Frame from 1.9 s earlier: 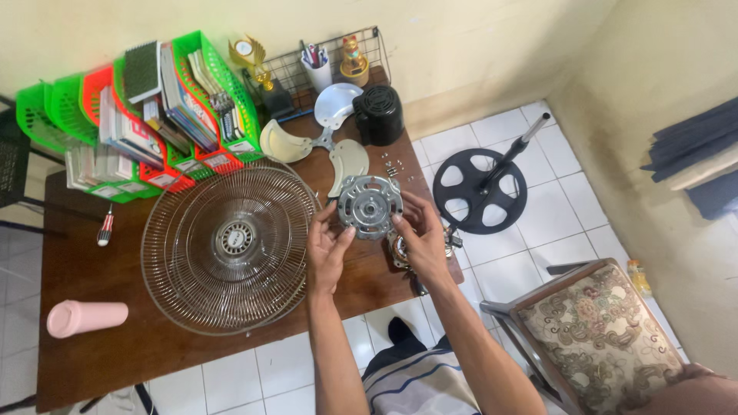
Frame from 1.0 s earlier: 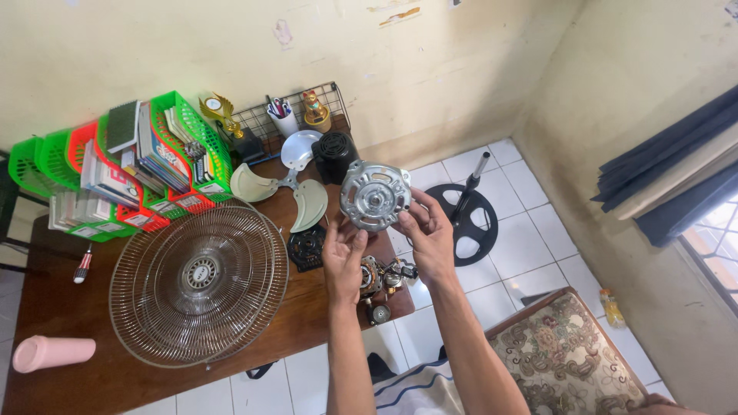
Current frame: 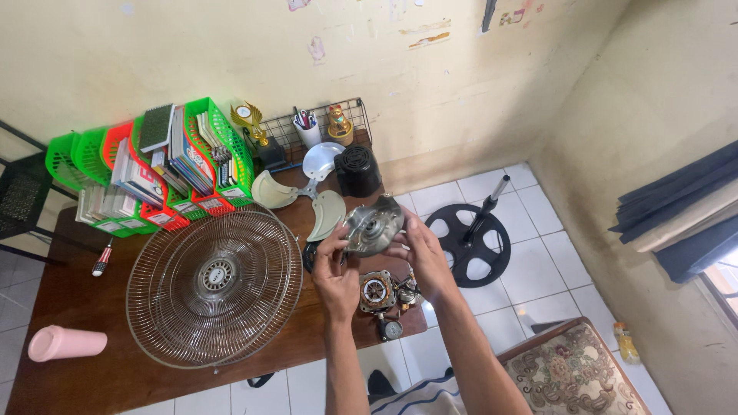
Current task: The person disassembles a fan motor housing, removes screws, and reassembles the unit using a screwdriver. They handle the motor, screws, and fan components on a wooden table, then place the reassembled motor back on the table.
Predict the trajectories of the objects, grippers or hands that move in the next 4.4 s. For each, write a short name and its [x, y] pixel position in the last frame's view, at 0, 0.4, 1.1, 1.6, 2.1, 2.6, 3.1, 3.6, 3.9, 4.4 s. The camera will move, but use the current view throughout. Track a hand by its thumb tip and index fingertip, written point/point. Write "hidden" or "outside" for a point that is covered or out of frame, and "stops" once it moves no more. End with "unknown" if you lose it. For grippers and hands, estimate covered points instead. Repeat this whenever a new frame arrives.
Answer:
silver metal motor end cover: [372, 226] [364, 232] [334, 240] [328, 241] [343, 240] [358, 242] [376, 241] [383, 242] [396, 229] [386, 226]
left hand: [360, 254]/[348, 241] [338, 256]/[304, 232] [317, 270]/[302, 236] [306, 266]/[293, 235] [318, 267]/[305, 234] [332, 274]/[320, 237] [339, 265]/[338, 241] [356, 258]/[352, 239] [376, 261]/[358, 236] [372, 256]/[365, 235]
right hand: [412, 220]/[393, 208] [397, 236]/[391, 214] [364, 248]/[366, 223] [359, 253]/[360, 231] [366, 258]/[367, 238] [385, 254]/[382, 234] [410, 257]/[412, 229] [416, 264]/[416, 235] [418, 257]/[423, 233] [400, 264]/[395, 246]

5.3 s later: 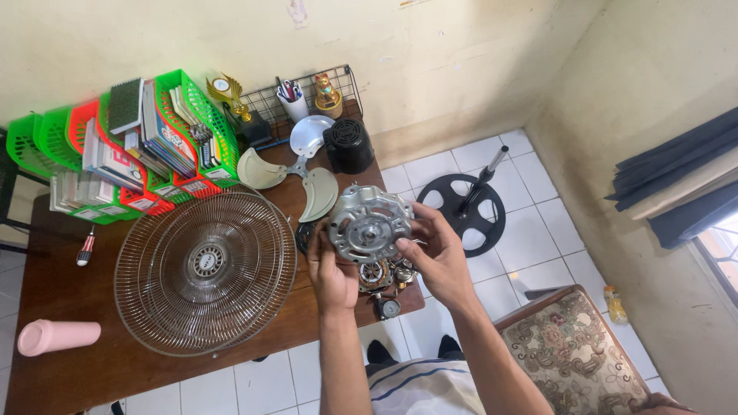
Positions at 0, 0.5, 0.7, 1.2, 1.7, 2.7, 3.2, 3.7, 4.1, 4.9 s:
silver metal motor end cover: [369, 226] [372, 227] [373, 225] [380, 228] [378, 228] [377, 233] [383, 213] [375, 219] [379, 228] [423, 233]
left hand: [323, 236]/[331, 222] [328, 242]/[336, 222] [338, 247]/[335, 215] [339, 242]/[345, 225] [337, 243]/[342, 225] [350, 252]/[329, 214] [386, 262]/[334, 216] [374, 247]/[359, 223] [367, 252]/[343, 214] [389, 261]/[384, 234]
right hand: [400, 244]/[405, 206] [400, 246]/[408, 210] [400, 244]/[408, 209] [426, 225]/[409, 216] [421, 229]/[408, 213] [415, 254]/[412, 224] [420, 237]/[412, 217] [401, 256]/[396, 241] [431, 233]/[430, 206] [457, 243]/[450, 222]

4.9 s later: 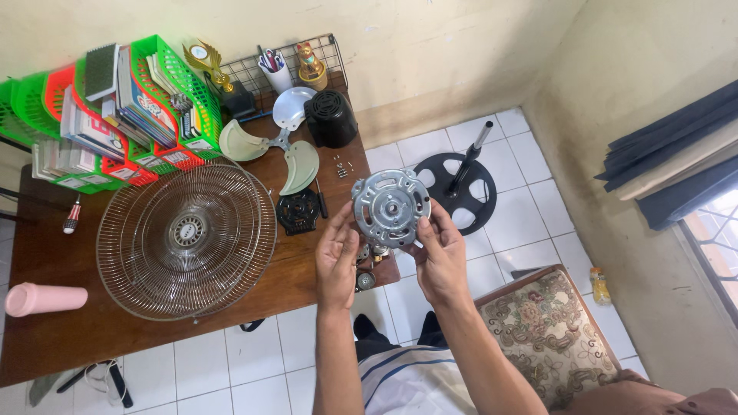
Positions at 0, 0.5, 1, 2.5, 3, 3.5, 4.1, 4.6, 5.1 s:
silver metal motor end cover: [391, 207] [389, 227] [382, 239] [341, 245] [345, 241] stops
left hand: [354, 234]/[353, 208] [360, 248]/[364, 232] [364, 272]/[359, 247] [320, 258]/[323, 248] [331, 254]/[329, 247] [330, 250]/[329, 245] [329, 248]/[329, 241] [331, 253]/[332, 249] [335, 257]/[338, 254]
right hand: [423, 218]/[420, 198] [430, 234]/[416, 221] [420, 250]/[410, 224] [359, 248]/[361, 229] [362, 242]/[364, 225] [361, 239]/[364, 222] [359, 241]/[366, 228] [359, 236]/[363, 224] [360, 236]/[362, 224]

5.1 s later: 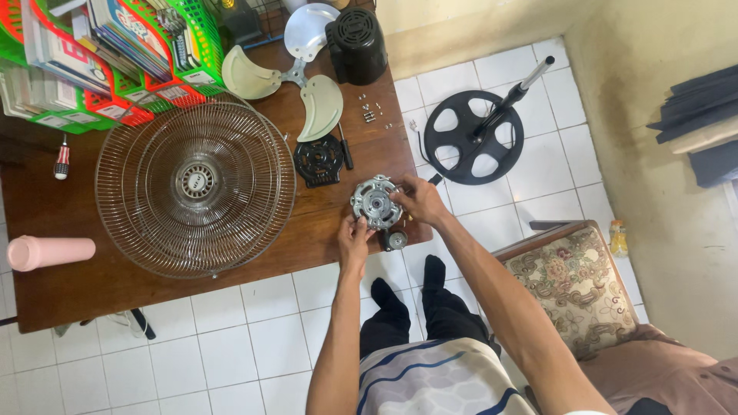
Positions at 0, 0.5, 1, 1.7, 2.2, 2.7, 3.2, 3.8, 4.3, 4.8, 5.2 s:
left hand: [363, 218]/[365, 214] [359, 216]/[361, 212] [357, 203]/[355, 197] [358, 206]/[356, 198] [359, 207]/[358, 199] [359, 207]/[358, 199] [359, 208]/[356, 201] [354, 201]/[356, 196] [353, 198]/[356, 196] [342, 183]/[344, 189] [339, 191]/[350, 197]
right hand: [392, 197]/[394, 182] [391, 197]/[392, 185] [391, 204]/[397, 192] [392, 204]/[398, 195] [392, 202]/[398, 192] [392, 201]/[397, 191] [391, 202]/[398, 191] [389, 196]/[395, 184] [389, 195]/[395, 184] [388, 180]/[390, 182] [386, 176]/[391, 178]

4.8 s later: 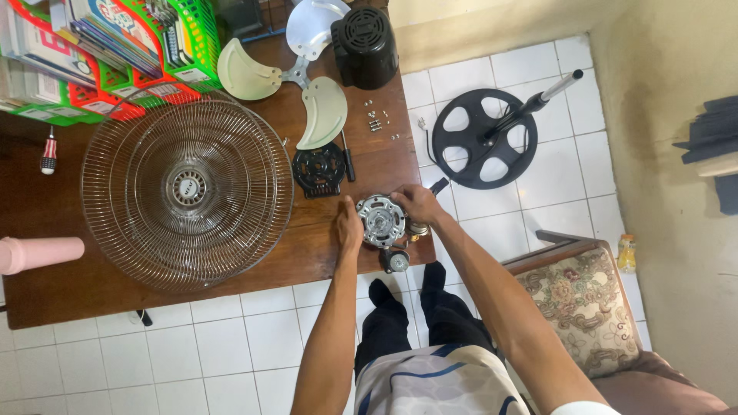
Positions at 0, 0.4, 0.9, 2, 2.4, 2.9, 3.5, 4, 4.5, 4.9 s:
left hand: [346, 196]/[347, 199] [341, 203]/[353, 208] [349, 202]/[353, 207] [355, 200]/[358, 207] [354, 221]/[357, 216] [361, 234]/[369, 232] [362, 234]/[366, 233] [352, 193]/[355, 194] [346, 195]/[357, 208] [356, 190]/[360, 200]
right hand: [394, 195]/[396, 196] [392, 192]/[397, 194] [396, 219]/[400, 198] [394, 196]/[395, 196] [412, 213]/[415, 209] [404, 231]/[409, 220] [409, 231]/[410, 214] [393, 185]/[400, 194] [394, 185]/[397, 199] [379, 185]/[394, 196]

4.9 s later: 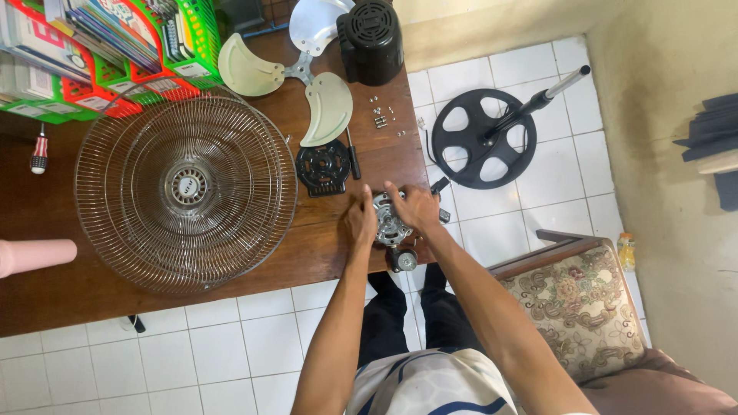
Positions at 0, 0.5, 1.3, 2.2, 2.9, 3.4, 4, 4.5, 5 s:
black-handled screwdriver: [353, 157] [353, 157] [353, 157] [353, 157] [353, 157] [353, 157] [353, 157] [383, 148] [365, 151]
left hand: [365, 190]/[367, 201] [361, 193]/[364, 195] [373, 225]/[368, 220] [369, 197]/[368, 204] [370, 194]/[373, 202] [357, 186]/[349, 196] [357, 192]/[360, 210] [367, 199]/[363, 211] [375, 221]/[364, 216]
right hand: [388, 184]/[402, 196] [402, 188]/[405, 181] [409, 256]/[406, 237] [422, 176]/[412, 201] [400, 183]/[405, 197] [395, 209]/[399, 187] [393, 211]/[396, 193] [389, 160]/[397, 152] [375, 170]/[377, 160]

